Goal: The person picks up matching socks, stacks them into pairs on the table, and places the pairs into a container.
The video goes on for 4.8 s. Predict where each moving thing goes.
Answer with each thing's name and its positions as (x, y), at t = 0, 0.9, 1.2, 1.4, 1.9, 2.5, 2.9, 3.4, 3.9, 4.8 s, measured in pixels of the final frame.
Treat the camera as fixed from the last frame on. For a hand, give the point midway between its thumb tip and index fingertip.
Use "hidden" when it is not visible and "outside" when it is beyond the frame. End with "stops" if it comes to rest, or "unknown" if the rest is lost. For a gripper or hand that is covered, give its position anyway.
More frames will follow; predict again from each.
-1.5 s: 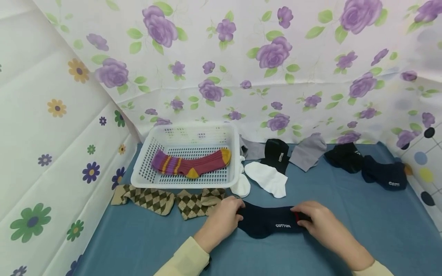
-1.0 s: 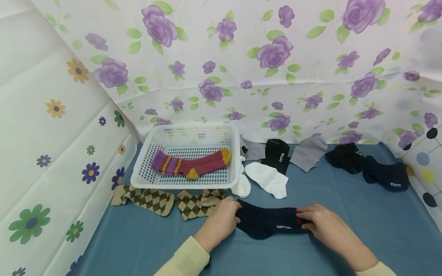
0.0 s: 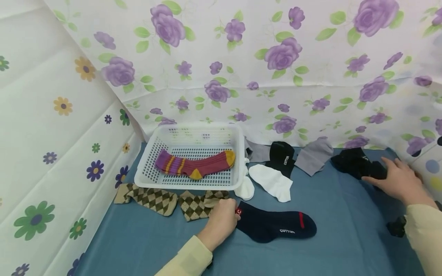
navy sock with red trim: (378, 171) (374, 187) (355, 192) (333, 191) (293, 194) (275, 198) (271, 197) (267, 193) (266, 191) (268, 190)
left hand: (234, 213) (234, 212) (234, 213) (234, 212) (257, 192) (262, 186) (261, 181) (254, 173) (238, 163) (233, 163)
right hand: (367, 165) (370, 185) (344, 178) (325, 178) (288, 185) (268, 194) (266, 197) (275, 197) (283, 196) (293, 182)

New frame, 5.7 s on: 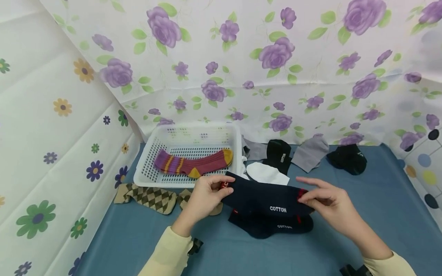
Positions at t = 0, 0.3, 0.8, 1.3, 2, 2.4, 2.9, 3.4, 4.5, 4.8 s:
navy sock with red trim: (266, 199) (271, 208) (275, 218) stops
left hand: (231, 184) (237, 194) (243, 205) (242, 206) (239, 204) (241, 206) (239, 207) (237, 207) (236, 212) (236, 211)
right hand: (297, 197) (297, 205) (298, 212) (295, 216) (294, 214) (289, 218) (295, 221) stops

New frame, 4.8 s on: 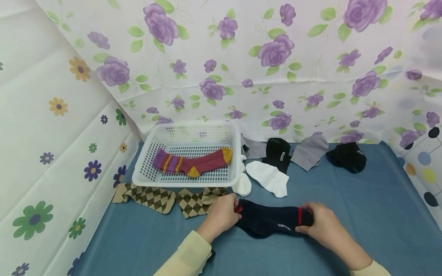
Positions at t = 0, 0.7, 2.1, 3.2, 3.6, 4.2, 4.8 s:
navy sock with red trim: (272, 219) (272, 220) (249, 175) (193, 155) (193, 158) stops
left hand: (235, 210) (234, 208) (206, 167) (165, 146) (167, 154) (166, 157) (169, 146)
right hand: (294, 217) (295, 221) (280, 165) (217, 148) (215, 151) (216, 153) (215, 149)

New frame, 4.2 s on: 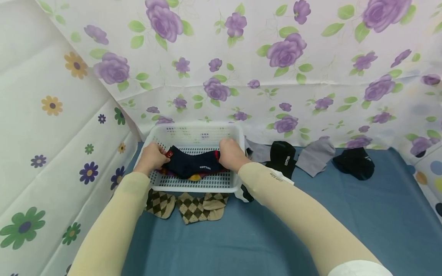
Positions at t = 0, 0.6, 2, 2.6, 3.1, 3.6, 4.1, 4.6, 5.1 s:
black cotton sock: (354, 163) (354, 163) (354, 163) (349, 161) (348, 162) (346, 172) (307, 190) (271, 208) (271, 205)
left hand: (166, 159) (170, 148) (231, 192) (238, 208) (236, 208) (236, 210) (243, 209) (262, 206) (250, 202)
right hand: (218, 156) (218, 152) (295, 181) (340, 159) (339, 164) (340, 177) (307, 176) (270, 199) (278, 196)

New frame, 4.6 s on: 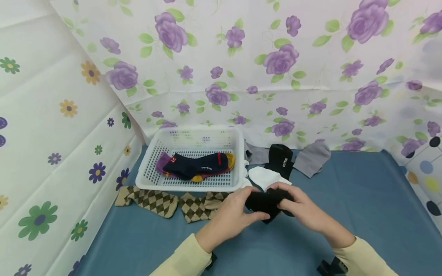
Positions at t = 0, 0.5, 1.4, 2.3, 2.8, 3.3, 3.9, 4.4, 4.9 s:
black cotton sock: (269, 203) (269, 200) (266, 199) (267, 199) (271, 210) (274, 225) stops
left hand: (261, 202) (249, 199) (238, 184) (228, 188) (233, 197) (235, 216) (236, 212) stops
right hand: (268, 195) (276, 193) (295, 208) (286, 201) (298, 210) (299, 222) stops

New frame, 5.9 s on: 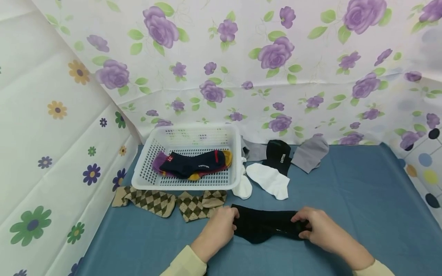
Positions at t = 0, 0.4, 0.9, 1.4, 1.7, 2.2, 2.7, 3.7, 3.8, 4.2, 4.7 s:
black cotton sock: (278, 156) (278, 156) (278, 156) (275, 154) (275, 154) (274, 152) (278, 139) (267, 184) (265, 187) (262, 196) (261, 199)
left hand: (233, 219) (232, 218) (231, 217) (231, 217) (231, 214) (230, 215) (229, 215) (248, 184) (250, 182) (254, 193) (253, 197)
right hand: (291, 227) (290, 223) (279, 158) (270, 146) (271, 146) (271, 148) (276, 133) (267, 168) (264, 174) (256, 187) (256, 192)

